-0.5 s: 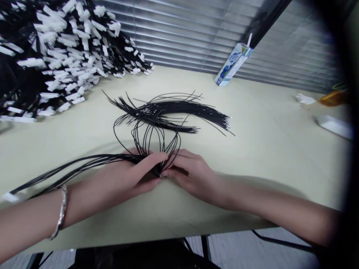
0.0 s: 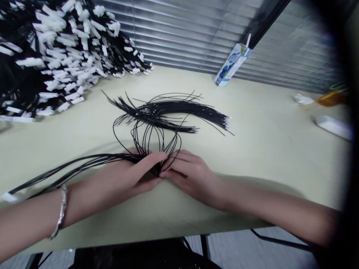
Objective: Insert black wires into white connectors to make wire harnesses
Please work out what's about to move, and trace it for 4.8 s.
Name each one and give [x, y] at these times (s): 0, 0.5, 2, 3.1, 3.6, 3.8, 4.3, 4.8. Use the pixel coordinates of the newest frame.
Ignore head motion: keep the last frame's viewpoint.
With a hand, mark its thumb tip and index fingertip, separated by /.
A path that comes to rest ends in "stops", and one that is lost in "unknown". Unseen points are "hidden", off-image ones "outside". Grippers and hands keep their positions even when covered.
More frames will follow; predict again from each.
black wire harness with white connectors: [137, 158] [137, 158] [137, 158] [137, 159] [136, 160] [134, 157] [135, 215] [99, 46]
left hand: [157, 178]/[162, 160] [155, 178]/[162, 160] [155, 178]/[162, 160] [156, 178]/[162, 161] [151, 178]/[155, 155] [151, 175]/[151, 155] unknown
right hand: [162, 172]/[161, 173] [165, 170]/[161, 174] [163, 173]/[162, 175] [165, 173]/[164, 176] [162, 174]/[159, 172] [157, 185]/[160, 163] [142, 224]/[120, 206] unknown

